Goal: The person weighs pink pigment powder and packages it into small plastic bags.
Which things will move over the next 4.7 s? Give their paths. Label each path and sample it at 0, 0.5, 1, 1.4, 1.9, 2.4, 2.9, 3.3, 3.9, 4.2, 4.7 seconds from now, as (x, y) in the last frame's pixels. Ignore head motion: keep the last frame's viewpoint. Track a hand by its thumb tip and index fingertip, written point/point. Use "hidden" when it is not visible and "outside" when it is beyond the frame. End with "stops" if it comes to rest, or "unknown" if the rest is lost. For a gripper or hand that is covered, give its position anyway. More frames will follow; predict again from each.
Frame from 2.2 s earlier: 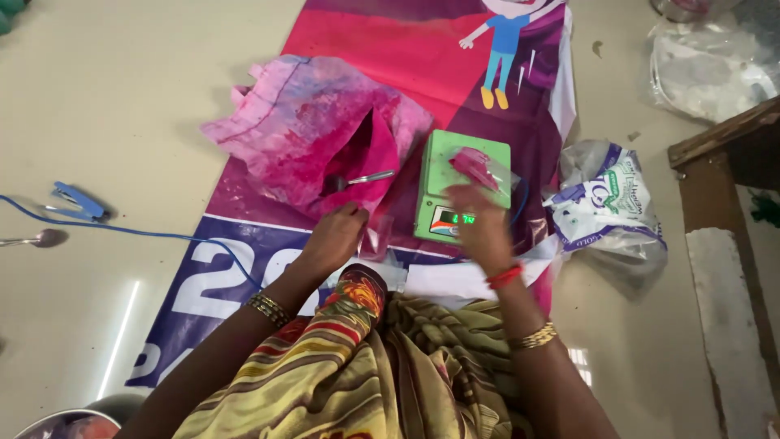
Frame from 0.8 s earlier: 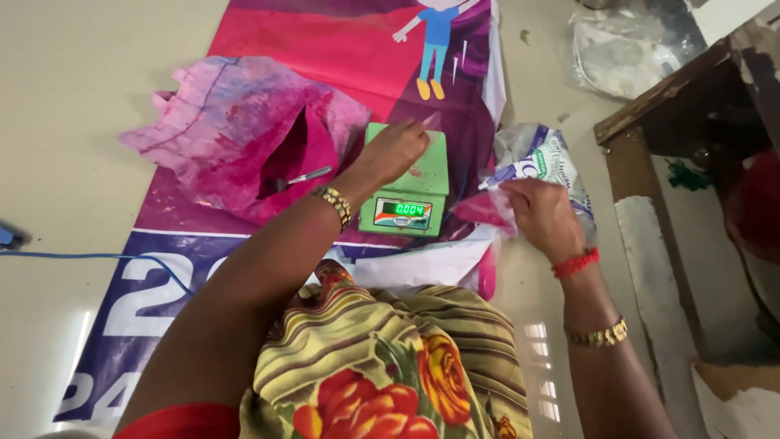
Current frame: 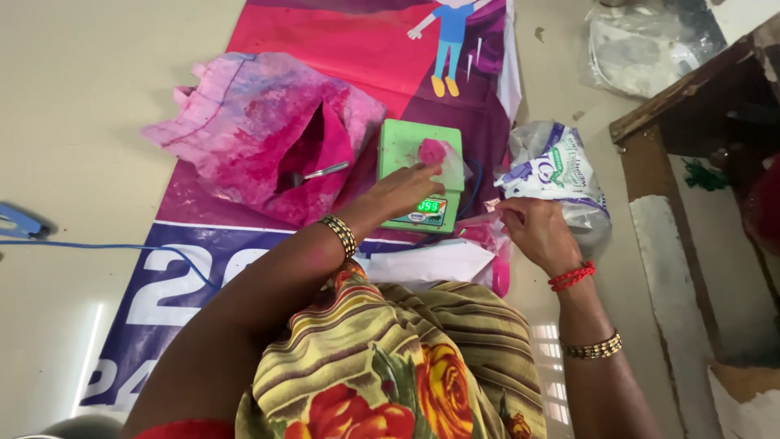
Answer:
small clear bag of pink powder: (483, 228) (455, 245) (376, 237) (250, 188) (203, 228) (224, 226) (251, 217) (214, 229) (156, 247) stops
large steel spoon: (319, 173) (319, 173) (319, 173) (319, 173) (319, 173) (319, 173) (362, 147) (382, 147) (414, 146) (481, 225) (443, 242)
left hand: (423, 194)/(440, 190) (443, 241)/(448, 206) (367, 232)/(376, 221) (244, 176)/(254, 173) (163, 235)/(181, 228) (220, 221)/(223, 208) (259, 220)/(261, 210) (280, 225)/(286, 213) (320, 223)/(324, 212) (381, 220)/(382, 213) (409, 224)/(401, 212)
right hand: (505, 215)/(499, 205) (471, 231)/(466, 223) (385, 235)/(382, 225) (390, 246)/(387, 234) (387, 251)/(385, 239) (377, 172)/(378, 155) (350, 171)/(350, 166) (340, 157)/(335, 138) (422, 182)/(424, 178) (507, 260)/(502, 252) (479, 267)/(477, 262)

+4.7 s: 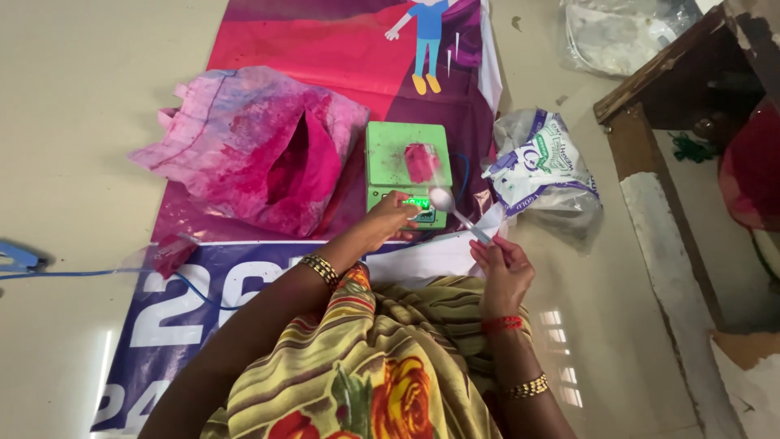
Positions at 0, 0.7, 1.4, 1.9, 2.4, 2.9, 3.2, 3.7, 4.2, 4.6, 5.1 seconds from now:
large steel spoon: (459, 216) (458, 190) (459, 189) (458, 182) (449, 162) (450, 169) (456, 172) (464, 170) stops
left hand: (420, 209)/(410, 198) (423, 194)/(414, 171) (423, 193)/(420, 166) (409, 196)/(408, 189) (405, 193)/(406, 180) (400, 194)/(402, 184) (404, 195)/(407, 187) (411, 232)/(417, 225) (410, 238)/(416, 230) stops
right hand: (493, 244)/(491, 239) (483, 214)/(485, 208) (488, 211)/(488, 207) (489, 206)/(488, 202) (478, 183)/(479, 179) (482, 193)/(483, 190) (485, 196)/(486, 193) (488, 190)/(489, 187) (492, 190)/(494, 185) stops

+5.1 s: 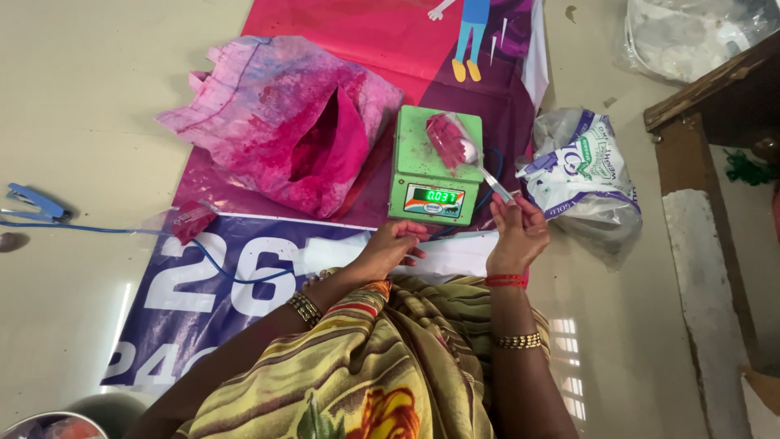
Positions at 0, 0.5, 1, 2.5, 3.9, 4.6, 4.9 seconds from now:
small clear bag of pink powder: (447, 139) (447, 139) (447, 139) (407, 132) (435, 125) (424, 130) (424, 130)
large steel spoon: (485, 173) (488, 170) (483, 175) (475, 153) (481, 139) stops
left hand: (417, 239)/(425, 232) (417, 239)/(425, 232) (418, 240)/(425, 233) (455, 154)/(442, 123) (445, 102)/(434, 102) stops
right hand: (514, 201)/(515, 198) (517, 201)/(517, 198) (516, 201)/(516, 200) (510, 176)/(507, 173) (514, 168)/(515, 159) (523, 177)/(519, 174) (516, 175)/(515, 168)

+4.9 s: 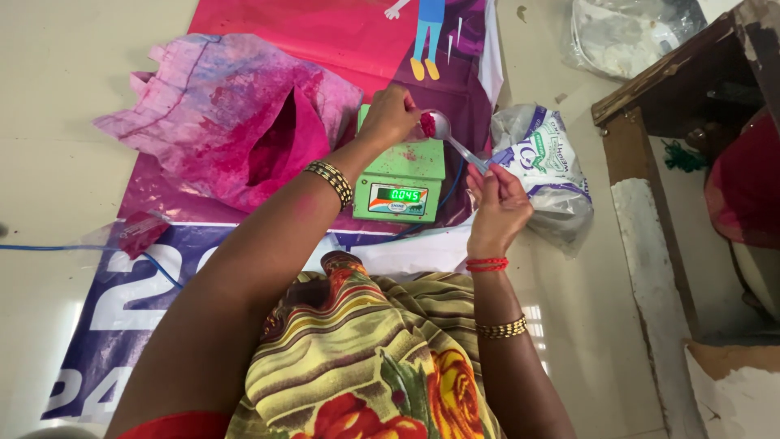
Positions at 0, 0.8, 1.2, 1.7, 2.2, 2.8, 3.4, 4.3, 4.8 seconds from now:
small clear bag of pink powder: (412, 128) (417, 134) (403, 134) (406, 136) (404, 137) (440, 146) stops
large steel spoon: (456, 144) (472, 186) (488, 204) (488, 204) (487, 200) (457, 200) (379, 168) (405, 205) (487, 202)
left hand: (418, 111)/(409, 112) (425, 140)/(418, 139) (427, 164)/(421, 161) (424, 173)/(421, 167) (427, 166)/(421, 164) (382, 318)/(385, 316) (364, 330)/(367, 328) (367, 326)/(373, 325) (365, 322)/(370, 325)
right hand: (490, 172)/(488, 167) (515, 221)/(512, 216) (531, 243)/(527, 236) (530, 243)/(528, 238) (531, 242)/(528, 237) (509, 231)/(504, 225) (420, 187)/(413, 183) (465, 226)/(456, 217) (524, 229)/(522, 218)

